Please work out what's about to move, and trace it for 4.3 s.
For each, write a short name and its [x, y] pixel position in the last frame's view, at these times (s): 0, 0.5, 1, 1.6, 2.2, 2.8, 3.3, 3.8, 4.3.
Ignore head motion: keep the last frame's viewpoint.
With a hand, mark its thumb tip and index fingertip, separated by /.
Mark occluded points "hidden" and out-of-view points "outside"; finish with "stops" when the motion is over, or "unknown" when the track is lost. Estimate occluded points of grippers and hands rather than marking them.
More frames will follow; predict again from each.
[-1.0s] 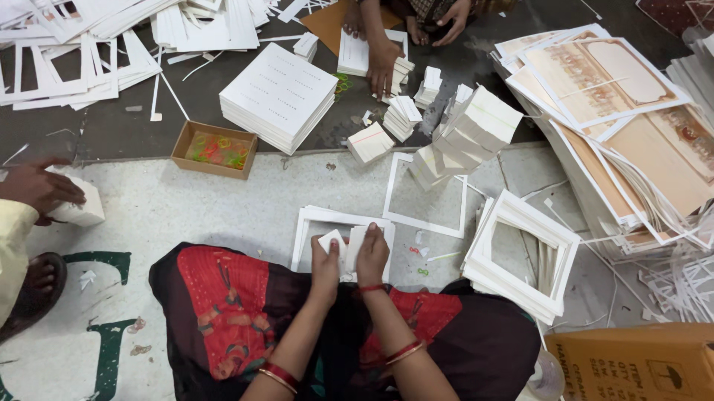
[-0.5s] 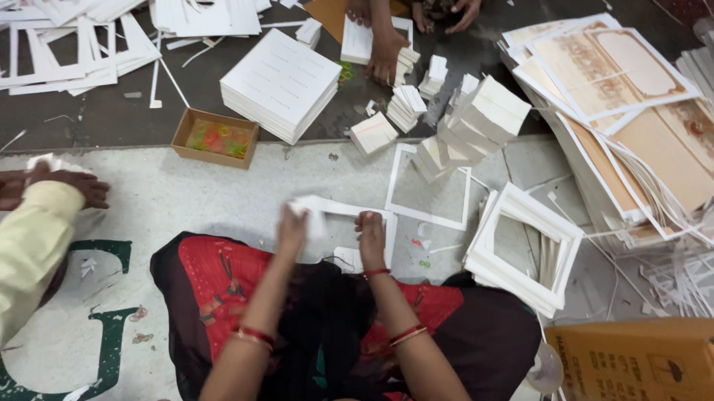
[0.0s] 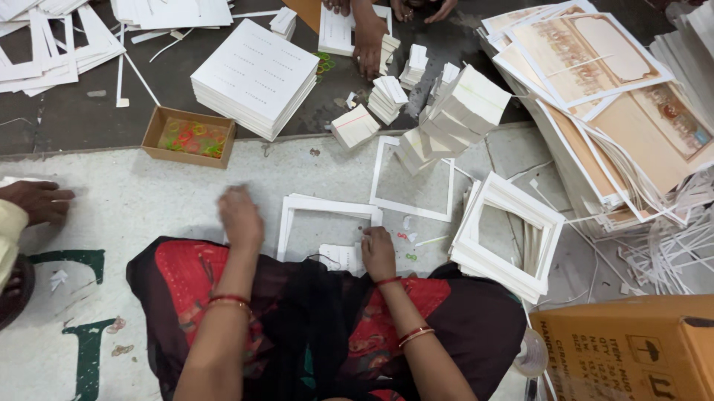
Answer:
small stack of white paper tags: [268, 220] [242, 225] stops
wide stack of white printed cards: [339, 258] [353, 257] [359, 254] [370, 253] [373, 261] [331, 237] [340, 283] [349, 293] [342, 284]
left hand: [255, 203]/[251, 184] [357, 263]/[341, 240] [365, 267]/[351, 246] [379, 264]/[361, 253] [379, 268]/[371, 255] [330, 232]/[313, 232] [348, 268]/[338, 260] [366, 286]/[346, 271] [326, 253]/[333, 259]
right hand: [364, 238]/[366, 231] [368, 255]/[364, 239] [368, 255]/[366, 243] [382, 252]/[376, 233] [387, 225]/[393, 225] [373, 236]/[369, 239] [360, 267]/[355, 258] [345, 297]/[347, 276] [346, 287]/[346, 271]

